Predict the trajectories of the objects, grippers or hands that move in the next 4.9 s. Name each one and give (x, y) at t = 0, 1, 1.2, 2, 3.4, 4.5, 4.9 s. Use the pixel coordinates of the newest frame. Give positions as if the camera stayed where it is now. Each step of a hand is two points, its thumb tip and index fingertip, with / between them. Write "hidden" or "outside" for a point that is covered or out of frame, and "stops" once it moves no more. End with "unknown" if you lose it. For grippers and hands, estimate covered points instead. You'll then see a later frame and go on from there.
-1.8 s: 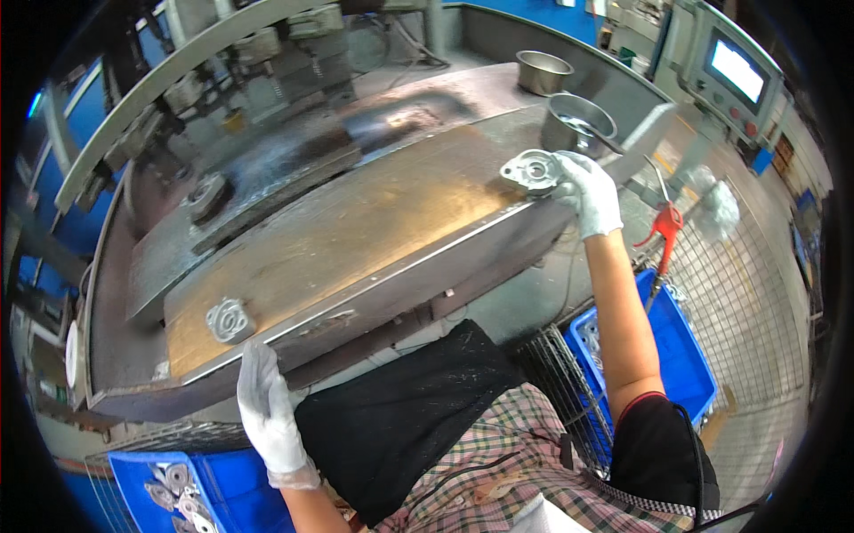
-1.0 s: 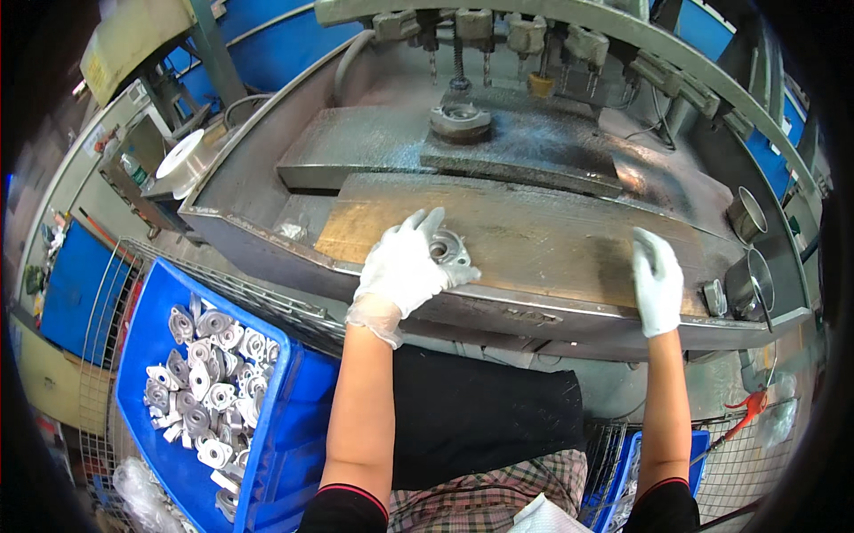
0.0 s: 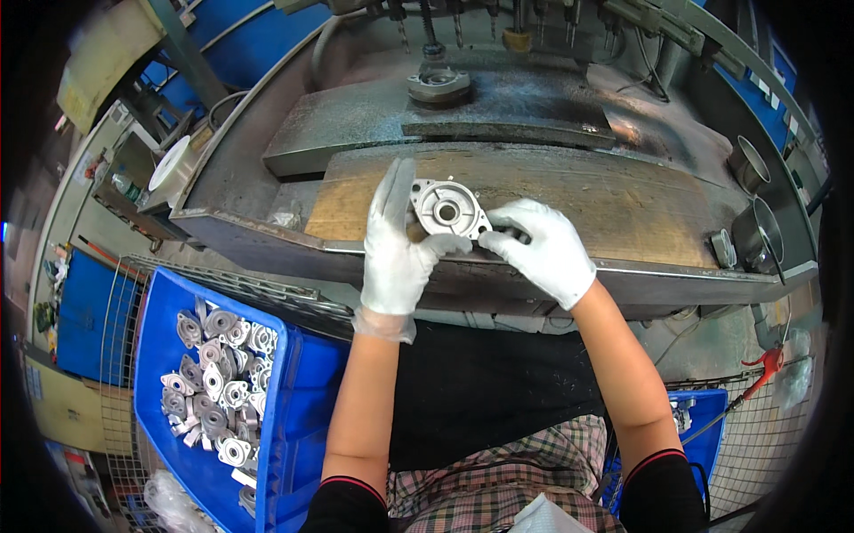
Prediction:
silver metal flanged casting: (448, 212) (508, 386) (511, 389) (520, 397) (530, 407) stops
left hand: (474, 247)/(408, 171) (515, 440)/(450, 342) (518, 444)/(454, 347) (533, 453)/(462, 354) (498, 408)/(462, 355) (488, 394)/(458, 351) (494, 406)/(461, 354)
right hand: (489, 245)/(493, 228) (538, 422)/(547, 382) (543, 419)/(548, 383) (551, 422)/(553, 388) (564, 428)/(567, 395) (548, 437)/(556, 401) (560, 426)/(557, 396)

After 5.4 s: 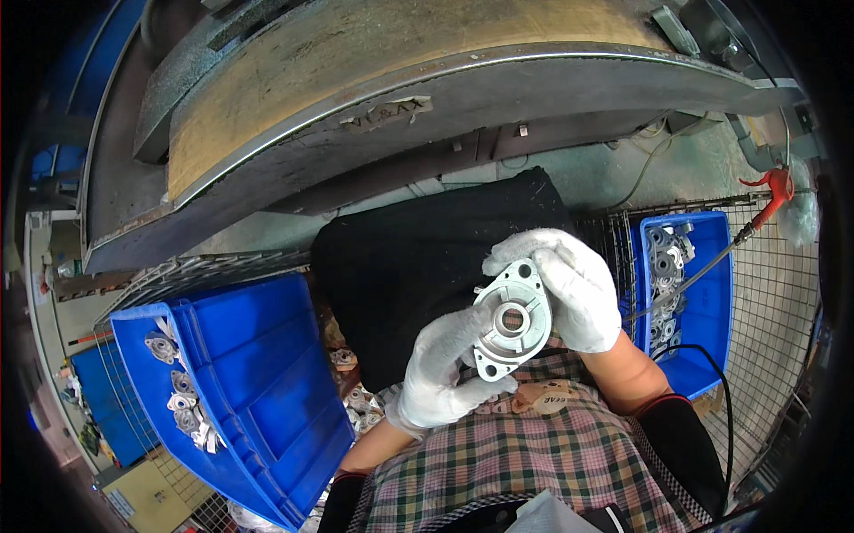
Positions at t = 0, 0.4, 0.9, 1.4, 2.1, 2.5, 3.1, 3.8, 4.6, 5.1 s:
silver metal flanged casting: (511, 320) (518, 320) (517, 318) (515, 319) (509, 323) (510, 325) (496, 313) (418, 239) (433, 242) (435, 241)
left hand: (514, 388)/(494, 304) (515, 384)/(515, 365) (523, 389)/(530, 368) (520, 388)/(523, 363) (512, 377)/(503, 345) (512, 380)/(442, 300) (460, 386)/(442, 274) (372, 238)/(396, 210) (405, 229)/(419, 219) (405, 227)/(419, 217)
right hand: (541, 258)/(505, 248) (542, 244)/(502, 255) (536, 241)/(498, 256) (533, 240)/(497, 259) (531, 247)/(495, 261) (531, 253)/(498, 254) (544, 252)/(515, 244) (444, 185)/(440, 167) outside outside

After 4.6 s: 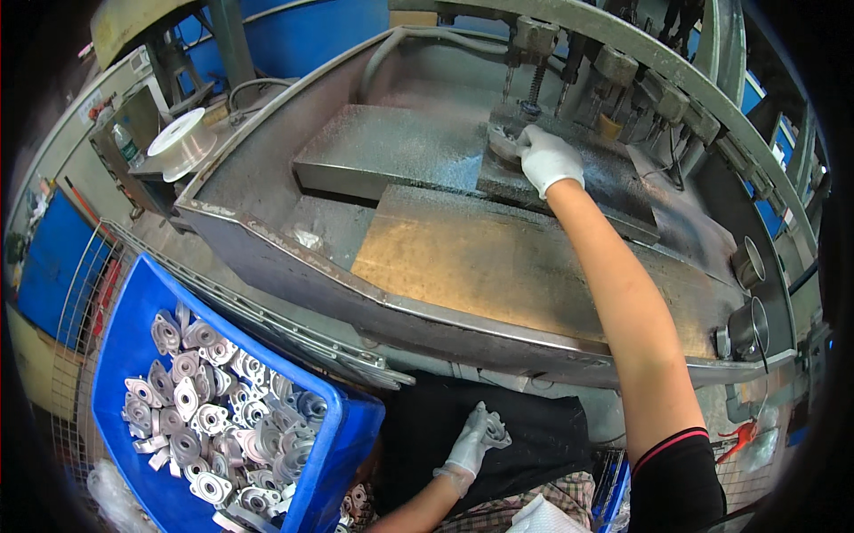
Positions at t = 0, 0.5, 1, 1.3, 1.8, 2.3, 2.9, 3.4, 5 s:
silver metal flanged casting: (508, 137) (508, 141) (524, 156) (533, 269) (539, 280) (539, 277) (551, 278) (528, 151) (516, 140)
right hand: (525, 147)/(524, 145) (519, 152)/(522, 144) (545, 179)/(545, 168) (571, 283)/(553, 277) (537, 313)/(539, 292) (534, 309)/(546, 292) (565, 310)/(565, 296) (545, 172)/(547, 161) (530, 154)/(530, 134)

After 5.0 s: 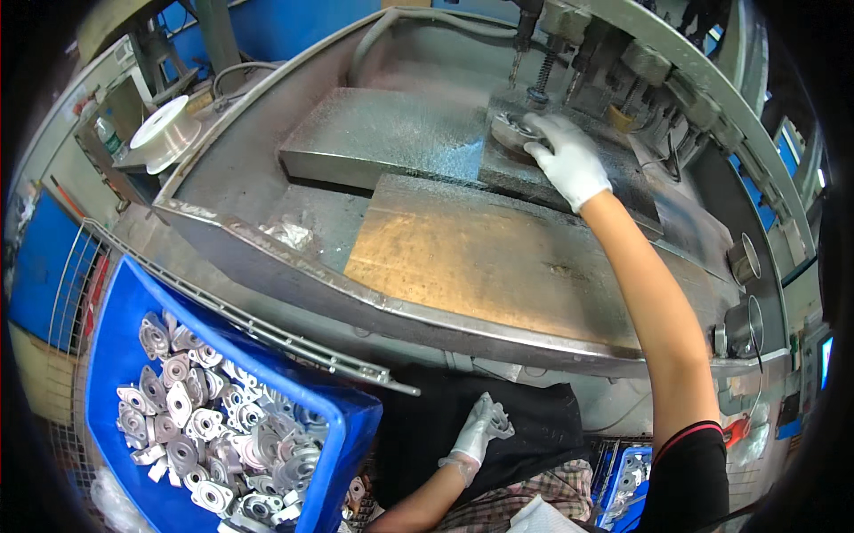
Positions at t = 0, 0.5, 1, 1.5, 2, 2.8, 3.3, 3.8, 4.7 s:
silver metal flanged casting: (499, 422) (494, 422) (492, 426) (489, 425) (478, 410) (480, 396) (472, 391) (456, 389) (469, 391)
red air blow gun: (735, 430) (735, 430) (735, 430) (735, 430) (735, 430) (759, 416) (546, 423) (532, 422) (541, 417)
left hand: (487, 401)/(496, 401) (481, 399)/(490, 396) (477, 402)/(488, 407) (477, 404)/(480, 399) (458, 386)/(478, 392) (457, 379)/(479, 381) (450, 372)/(471, 374) (467, 388)/(462, 379) (488, 402)/(479, 389)
right hand: (532, 143)/(531, 122) (613, 310)/(611, 299) (613, 316)/(612, 302) (614, 314)/(614, 300) (657, 350)/(668, 328) (749, 424)/(739, 425) (554, 437)/(559, 431) (547, 435)/(553, 430) (548, 430)/(553, 425)

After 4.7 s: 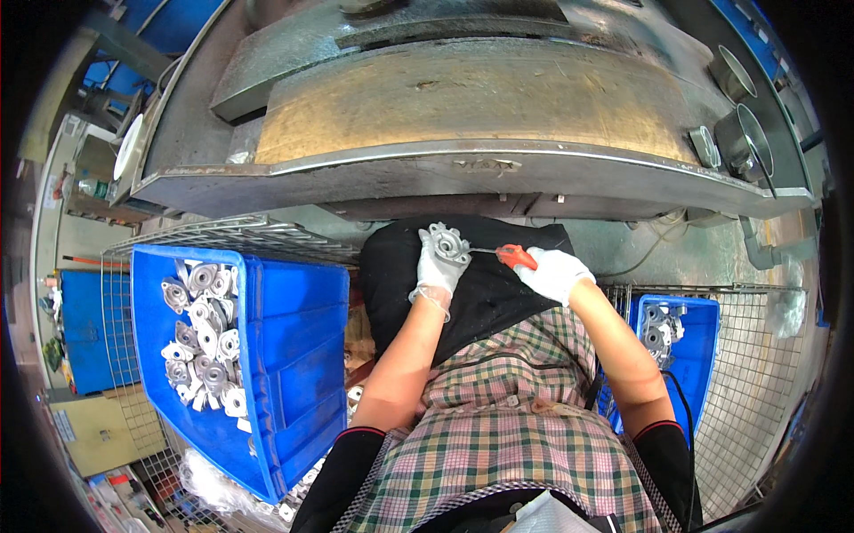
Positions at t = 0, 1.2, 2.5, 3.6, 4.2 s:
red air blow gun: (514, 256) (486, 232) (728, 280) hidden (767, 284)
dark-handled brush: (763, 171) (763, 171) (763, 171) (763, 171) (785, 166)
left hand: (470, 252)/(459, 241) (420, 239)/(442, 226) (427, 241)/(448, 229) (417, 231)/(438, 232) (415, 230)/(438, 232)
right hand: (518, 267)/(530, 264) (490, 244)/(502, 241) (709, 299)/(719, 274) (767, 228)/(784, 211) (768, 159)/(769, 157)

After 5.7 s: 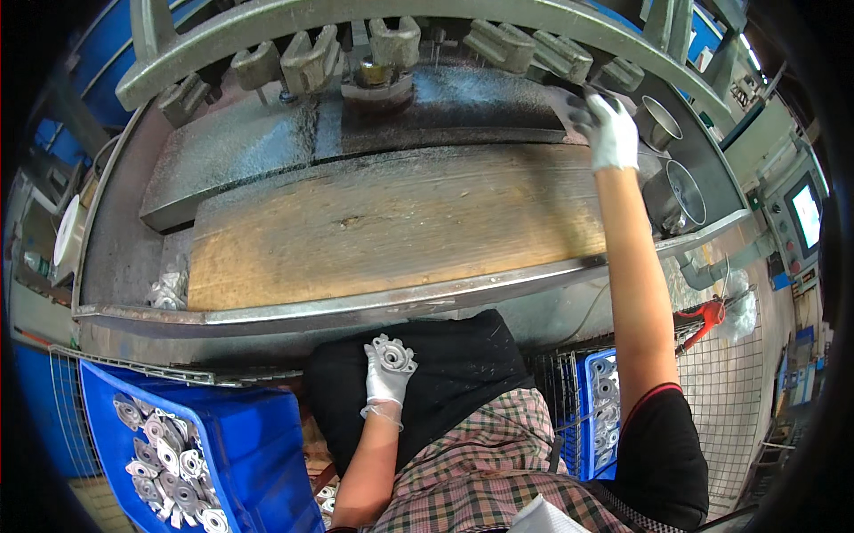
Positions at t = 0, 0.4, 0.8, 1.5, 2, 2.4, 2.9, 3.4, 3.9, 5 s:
silver metal flanged casting: (392, 356) (392, 358) (397, 356) (399, 356) (401, 353) (404, 352) (410, 350) (402, 352) (390, 354) (396, 348)
red air blow gun: (711, 313) (711, 313) (711, 313) (711, 313) (711, 313) (711, 313) (711, 313) (711, 313) (711, 313) (686, 309)
dark-handled brush: (582, 89) (550, 62) (548, 50) (491, 36) (473, 61) (422, 80) (386, 100) (332, 97) (690, 178) (694, 219)
left hand: (366, 347)/(386, 335) (372, 352)/(388, 337) (376, 349)/(390, 335) (377, 354)/(388, 336) (374, 346)/(393, 331) (385, 346)/(397, 330) (380, 342)/(400, 330) (375, 340)/(395, 333) (364, 339)/(381, 342) (368, 337)/(394, 330)
right hand: (590, 90)/(585, 87) (581, 72)/(572, 65) (582, 59)/(575, 54) (529, 46)/(531, 42) (482, 63)/(486, 59) (448, 80)/(451, 78) (395, 93)/(406, 91) (354, 106)/(364, 103) (687, 197)/(691, 182) (681, 320)/(674, 311)

